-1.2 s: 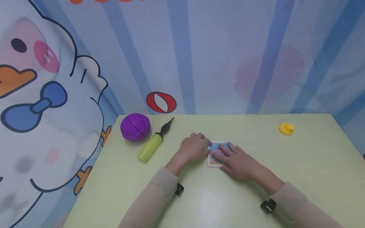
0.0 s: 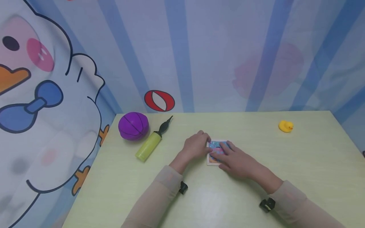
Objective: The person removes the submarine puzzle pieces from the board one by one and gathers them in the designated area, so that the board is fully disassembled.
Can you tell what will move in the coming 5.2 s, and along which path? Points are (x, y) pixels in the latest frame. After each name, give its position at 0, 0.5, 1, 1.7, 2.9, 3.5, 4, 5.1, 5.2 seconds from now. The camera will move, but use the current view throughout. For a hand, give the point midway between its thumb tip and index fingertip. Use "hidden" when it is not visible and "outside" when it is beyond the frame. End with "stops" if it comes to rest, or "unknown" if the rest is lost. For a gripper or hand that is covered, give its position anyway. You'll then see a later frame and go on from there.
blue corner puzzle piece with pink marks: (213, 145) (212, 144) (212, 143) (189, 145) (179, 145) stops
left hand: (209, 142) (209, 141) (208, 139) (186, 140) (176, 141) (191, 139) (207, 141) (214, 145) (214, 145)

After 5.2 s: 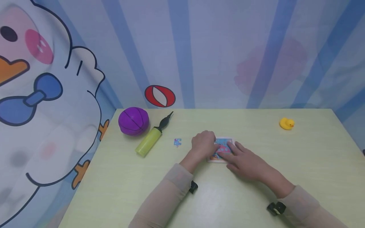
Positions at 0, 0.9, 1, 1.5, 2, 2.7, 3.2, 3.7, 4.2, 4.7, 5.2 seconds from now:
blue edge puzzle piece with dark spot: (220, 141) (220, 141) (220, 141) (220, 140) (211, 138) (192, 140) (190, 141) stops
left hand: (214, 141) (213, 141) (213, 139) (212, 137) (204, 135) (187, 137) (184, 137) (183, 136) (193, 135) (209, 138) (219, 141)

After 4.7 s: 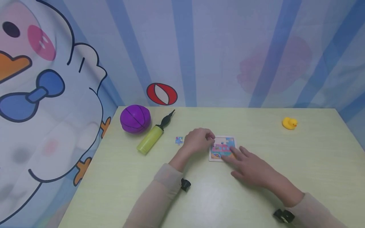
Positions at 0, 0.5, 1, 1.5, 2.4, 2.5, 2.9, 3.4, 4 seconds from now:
blue corner puzzle piece: (230, 141) (230, 141) (230, 141) (231, 141) (229, 140) (227, 139) (212, 136) (202, 138) (203, 140)
left hand: (211, 137) (221, 140) (224, 140) (224, 141) (223, 138) (220, 138) (207, 134) (198, 136) (199, 138)

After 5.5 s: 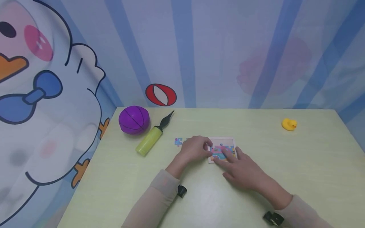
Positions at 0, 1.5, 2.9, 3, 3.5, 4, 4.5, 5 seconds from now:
pink and blue edge puzzle piece: (214, 150) (210, 149) (179, 151) stops
left hand: (209, 146) (204, 142) (174, 145) (175, 145) (184, 141) (199, 142) (213, 144) (218, 146)

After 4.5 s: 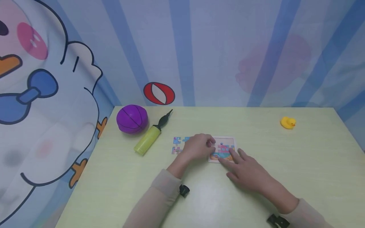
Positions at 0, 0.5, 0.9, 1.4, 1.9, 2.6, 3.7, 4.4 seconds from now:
pink center puzzle piece: (222, 148) (222, 148) (223, 149) (223, 149) (222, 147) (213, 147) (188, 149) (188, 149)
left hand: (212, 143) (217, 145) (217, 146) (216, 144) (217, 142) (208, 141) (185, 143) (187, 142)

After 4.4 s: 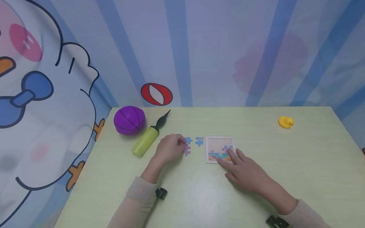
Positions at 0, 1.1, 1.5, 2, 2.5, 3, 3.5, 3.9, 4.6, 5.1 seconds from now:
purple and blue edge puzzle piece: (227, 149) (227, 149) (227, 149) (229, 149) (229, 149) (229, 149) (223, 146) (206, 145) (198, 149) hidden
left hand: (186, 142) (213, 143) (220, 145) (222, 145) (222, 144) (221, 144) (216, 140) (201, 139) (193, 144) (200, 146)

